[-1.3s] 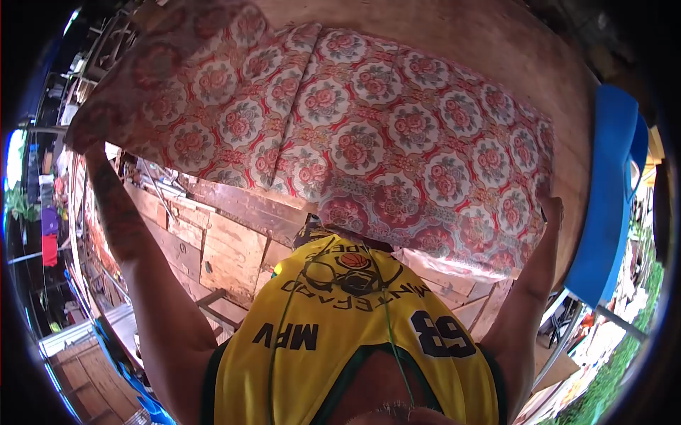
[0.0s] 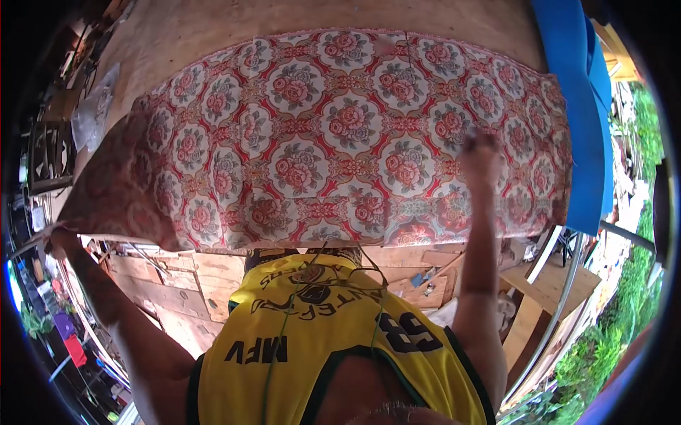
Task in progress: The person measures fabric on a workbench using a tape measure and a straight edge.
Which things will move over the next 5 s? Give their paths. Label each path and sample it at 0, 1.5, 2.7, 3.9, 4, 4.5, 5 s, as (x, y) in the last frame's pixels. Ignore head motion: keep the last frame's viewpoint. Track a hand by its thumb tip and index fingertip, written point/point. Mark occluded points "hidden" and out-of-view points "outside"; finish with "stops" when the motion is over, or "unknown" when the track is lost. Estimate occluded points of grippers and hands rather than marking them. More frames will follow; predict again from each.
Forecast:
red floral patterned fabric: (325, 143) (259, 159) (177, 172) (163, 160) (140, 172) (136, 179) (161, 173)
yellow and black tape measure: (471, 141) (273, 171) (294, 159) stops
left hand: (53, 227)/(50, 229) (143, 200)/(134, 189) (103, 203)/(102, 196) (82, 181)/(87, 180) (83, 170)/(91, 171) (94, 193)/(100, 197) (98, 224)/(100, 227)
right hand: (469, 139)/(473, 133) (263, 193)/(266, 156) (133, 203)/(139, 211) (122, 228)/(122, 204) (111, 233)/(114, 208) (108, 253)/(113, 247) (159, 191)/(172, 175)

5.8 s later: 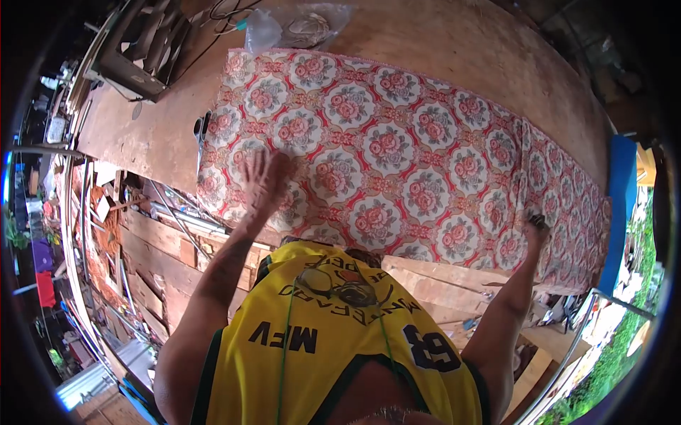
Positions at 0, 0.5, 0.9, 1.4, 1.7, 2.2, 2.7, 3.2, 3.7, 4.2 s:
yellow and black tape measure: (537, 222) (352, 220) (309, 239) (302, 311) (290, 293) (293, 290) (292, 290) (292, 292) (293, 298) (293, 301)
left hand: (282, 170)/(276, 150) (347, 209)/(355, 209) (308, 228)/(314, 226) (345, 68)/(345, 72) (346, 58)/(344, 57) stops
right hand: (526, 219)/(537, 218) (338, 229)/(362, 206) (294, 233)/(325, 219) (303, 304)/(301, 302) (292, 286)/(292, 285) stops

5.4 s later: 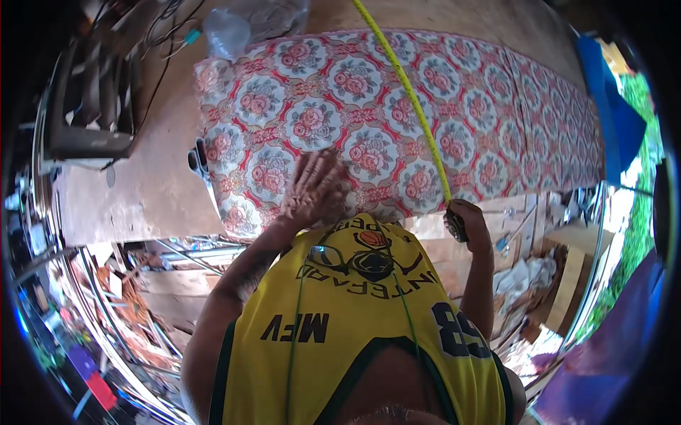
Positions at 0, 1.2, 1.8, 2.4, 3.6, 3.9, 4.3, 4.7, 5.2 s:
yellow and black tape measure: (455, 223) (491, 170) (482, 140) (471, 117) (502, 124) stops
black-handled scissors: (202, 170) (188, 179) (181, 171) stops
left hand: (341, 193)/(341, 162) (219, 176)/(204, 170) (218, 156)/(215, 153) (216, 159)/(213, 154) (216, 152)/(212, 156) (217, 151)/(212, 156) (214, 152)/(211, 153) (218, 150)/(216, 154) (211, 155)/(213, 155)
right hand: (454, 205)/(448, 207) (479, 166)/(480, 166) (468, 135)/(470, 137) (459, 111)/(459, 110) (485, 122)/(490, 119) (494, 118)/(494, 120) (493, 119)/(493, 118) (492, 119)/(492, 117) (450, 116)/(452, 107)

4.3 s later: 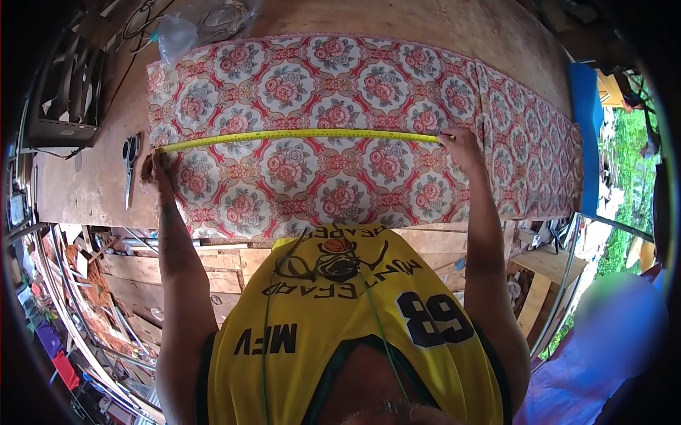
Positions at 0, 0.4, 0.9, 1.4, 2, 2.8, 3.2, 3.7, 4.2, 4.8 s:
yellow and black tape measure: (451, 140) (449, 139) (454, 139) (454, 139) (449, 139) (443, 139) (443, 139) (444, 140) (439, 138) (434, 134)
right hand: (441, 136)/(443, 134) (439, 135)/(441, 133) (383, 128)/(388, 119) (373, 131)/(385, 116) (374, 129)/(383, 114) (377, 129)/(385, 112) stops

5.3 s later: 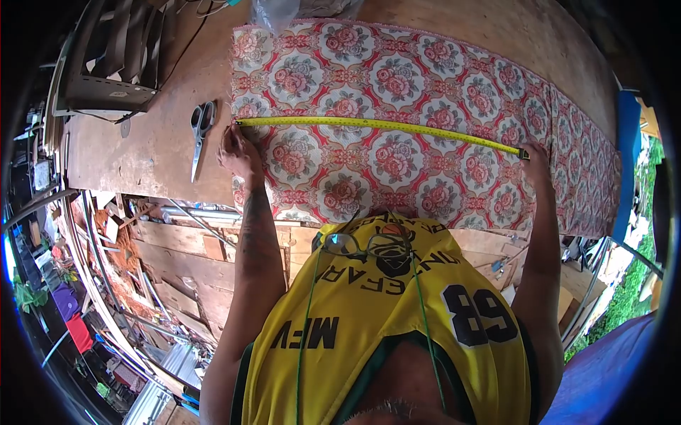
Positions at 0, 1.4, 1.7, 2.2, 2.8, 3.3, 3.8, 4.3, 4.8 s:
yellow and black tape measure: (529, 155) (523, 121) stops
left hand: (235, 126)/(233, 125) (227, 115)/(219, 111) (227, 118)/(222, 112) (231, 117)/(227, 110) (228, 119)/(218, 113) (225, 106)/(218, 105) (422, 240)/(439, 226) (425, 285)/(429, 283) (406, 302)/(410, 299)
right hand: (524, 165)/(522, 146) (523, 130)/(520, 103) (503, 144)/(503, 130) (493, 150)/(496, 139) (492, 152)/(496, 140) (494, 156)/(501, 146) (502, 174)/(508, 163) (383, 321)/(381, 321) (291, 324)/(287, 318)

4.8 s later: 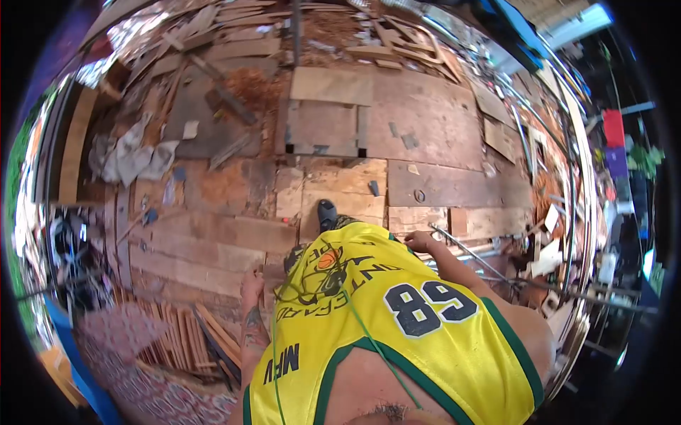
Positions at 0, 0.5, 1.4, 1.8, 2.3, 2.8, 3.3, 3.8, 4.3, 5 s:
small pink chalk: hidden hidden hidden hidden outside (447, 18) (442, 104) (366, 227) (260, 342) (273, 409)
left hand: (263, 273)/(258, 269) (332, 156)/(331, 154) (387, 58)/(381, 58) (406, 42)/(400, 43) (410, 97)/(404, 102) (419, 79)/(413, 83) (463, 195)/(464, 196) (423, 227)/(421, 228) (359, 350)/(357, 351) outside
right hand: (402, 246)/(404, 243) (427, 265)/(427, 266) (483, 37)/(482, 36) outside outside outside (440, 97)/(437, 103) (364, 225)/(361, 233) (261, 342)/(257, 346) (272, 412)/(269, 410)

